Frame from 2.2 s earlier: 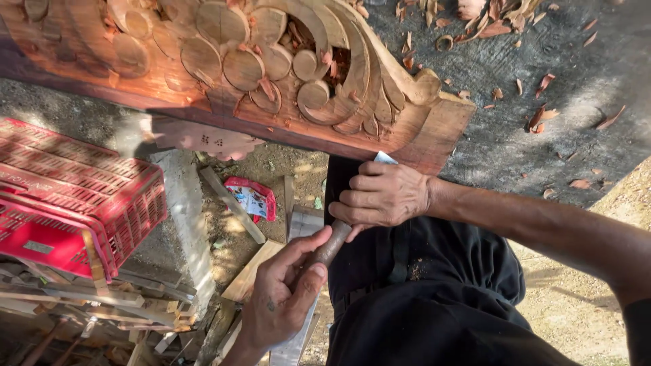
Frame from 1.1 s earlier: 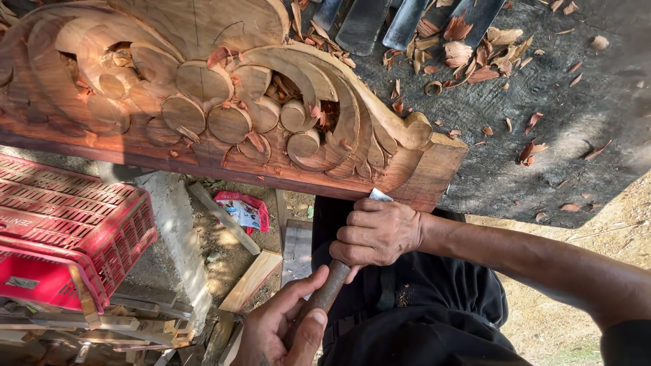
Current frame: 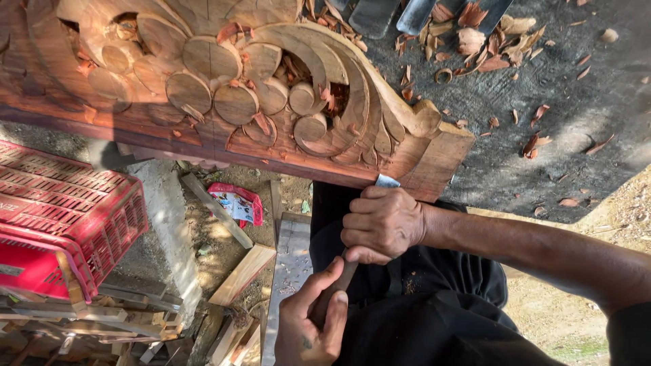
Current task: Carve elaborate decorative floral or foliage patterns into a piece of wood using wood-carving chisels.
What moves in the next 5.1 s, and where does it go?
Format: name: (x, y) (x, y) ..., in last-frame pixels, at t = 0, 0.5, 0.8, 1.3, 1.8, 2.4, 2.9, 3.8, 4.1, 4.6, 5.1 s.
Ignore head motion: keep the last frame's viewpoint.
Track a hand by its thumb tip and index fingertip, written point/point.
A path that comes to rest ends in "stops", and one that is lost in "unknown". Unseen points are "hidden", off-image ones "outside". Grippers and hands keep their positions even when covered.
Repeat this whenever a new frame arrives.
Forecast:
wide chisel with wooden handle: (350, 259) (345, 260) (348, 253) (357, 289) (336, 251) (332, 247) (338, 252) (348, 249) (354, 245) (336, 245) (337, 240)
left hand: (339, 299)/(344, 268) (293, 339)/(294, 338) (302, 337)/(296, 334) (346, 333)/(350, 290) (321, 292)/(319, 260) (312, 285)/(313, 256) (327, 290)/(324, 264) (310, 345)/(298, 337) (307, 330)/(303, 323) (320, 284)/(321, 251) (321, 273)/(325, 245)
right hand: (347, 261)/(353, 240) (343, 246)/(357, 237) (340, 237)/(359, 231) (355, 291)/(372, 266) (345, 267)/(336, 232) (339, 257)/(330, 223) (348, 274)/(345, 233) (338, 231)/(362, 230) (344, 218)/(367, 220) (319, 248)/(340, 231) (324, 240)/(345, 227)

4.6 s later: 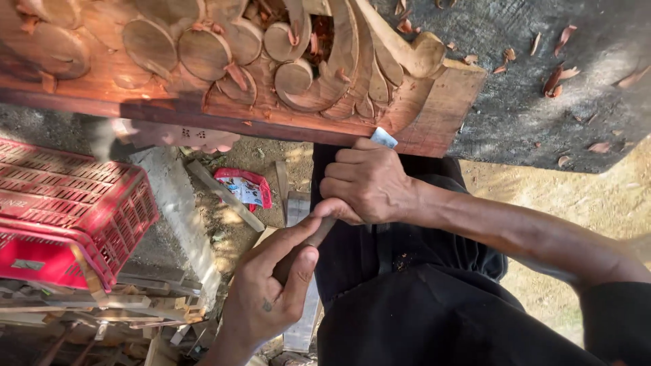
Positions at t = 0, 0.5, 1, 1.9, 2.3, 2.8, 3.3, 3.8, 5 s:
wide chisel with wooden handle: (331, 211) (331, 205) (339, 204) (345, 217) (359, 214) (348, 237) (359, 307) (372, 267) (329, 210)
left hand: (314, 254)/(314, 220) (314, 242)/(317, 212) (328, 247)/(328, 216) (338, 254)/(334, 221) (353, 248)/(347, 223) (316, 303)/(303, 307) (334, 354)/(334, 330) (354, 314)/(358, 274) (311, 250)/(317, 220)
right hand: (312, 216)/(335, 197) (316, 208)/(340, 192) (328, 197)/(351, 194) (335, 217)/(359, 197) (342, 202)/(370, 199) (343, 192)/(368, 186) (360, 273)/(379, 277) (379, 279)/(369, 245) (335, 221)/(325, 182)

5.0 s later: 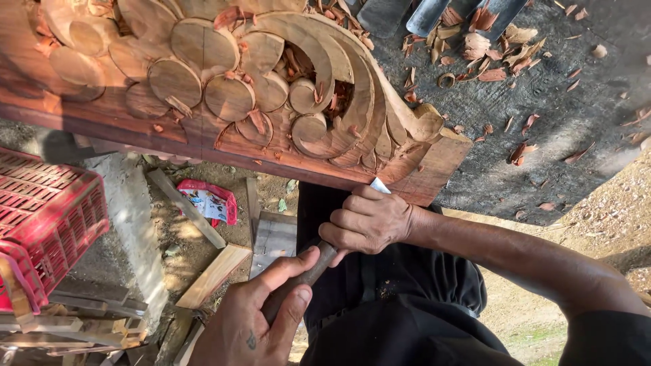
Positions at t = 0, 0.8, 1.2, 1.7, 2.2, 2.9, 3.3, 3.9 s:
wide chisel with wooden handle: (324, 253) (327, 251) (335, 245) (329, 243) (340, 250) (351, 246) (339, 250) (359, 249)
left hand: (307, 294)/(311, 262) (307, 289)/(315, 252) (315, 282)/(322, 249) (310, 281)/(316, 247) (326, 289)/(328, 255) (341, 289)/(339, 261) (327, 290)/(328, 256) (345, 283)/(351, 259)
right hand: (329, 263)/(323, 226) (328, 267)/(331, 223) (333, 262)/(337, 227) (327, 261)/(332, 223) (338, 274)/(349, 235) (345, 248)/(364, 233) (337, 255)/(348, 233) (349, 248)/(379, 242)

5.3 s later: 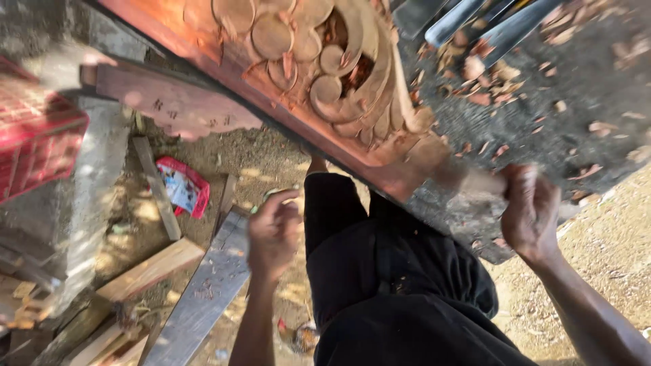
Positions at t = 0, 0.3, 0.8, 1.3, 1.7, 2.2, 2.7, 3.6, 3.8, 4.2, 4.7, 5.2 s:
wide chisel with wooden handle: (503, 189) (482, 206) (325, 216) (322, 202) (325, 200) (323, 203) (329, 206) (437, 252) (453, 236) (483, 212) (522, 174) (452, 230)
left hand: (294, 209)/(298, 195) (321, 243)/(336, 214) (310, 243)/(314, 217) (306, 224)/(314, 203) (306, 228)/(314, 202) (302, 229)/(312, 200) (314, 234)/(320, 204) (385, 195)/(376, 154) (387, 189)/(381, 156) (384, 184)/(377, 159) (392, 191)/(390, 159) (406, 260)/(398, 198)
right hand: (528, 167)/(500, 184) (493, 205)/(483, 195) (326, 245)/(329, 201) (322, 233)/(327, 189) (318, 229)/(332, 193) (318, 231)/(327, 193) (323, 233)/(339, 202) (433, 256)/(447, 244) (458, 237)/(462, 233) (498, 208)/(488, 218) (549, 176)/(519, 187) (449, 240)/(447, 220)

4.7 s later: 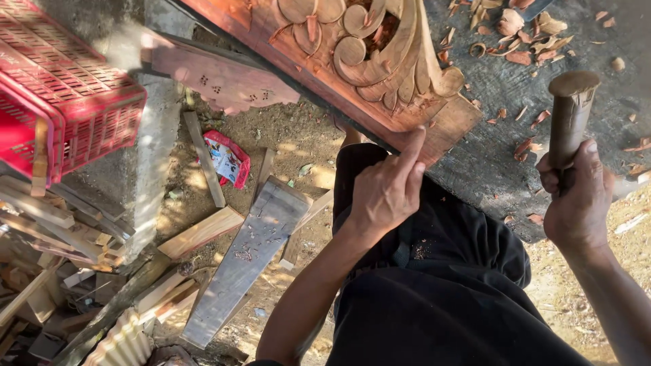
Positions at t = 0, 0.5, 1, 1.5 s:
wide chisel with wooden handle: (565, 147) (470, 197) (116, 104) outside
left hand: (415, 160)/(414, 126) (418, 221)/(415, 163) (31, 83)/(134, 89) outside
right hand: (596, 149)/(560, 162) (468, 208)/(468, 188) (379, 186)/(379, 182) (385, 151)/(462, 122)

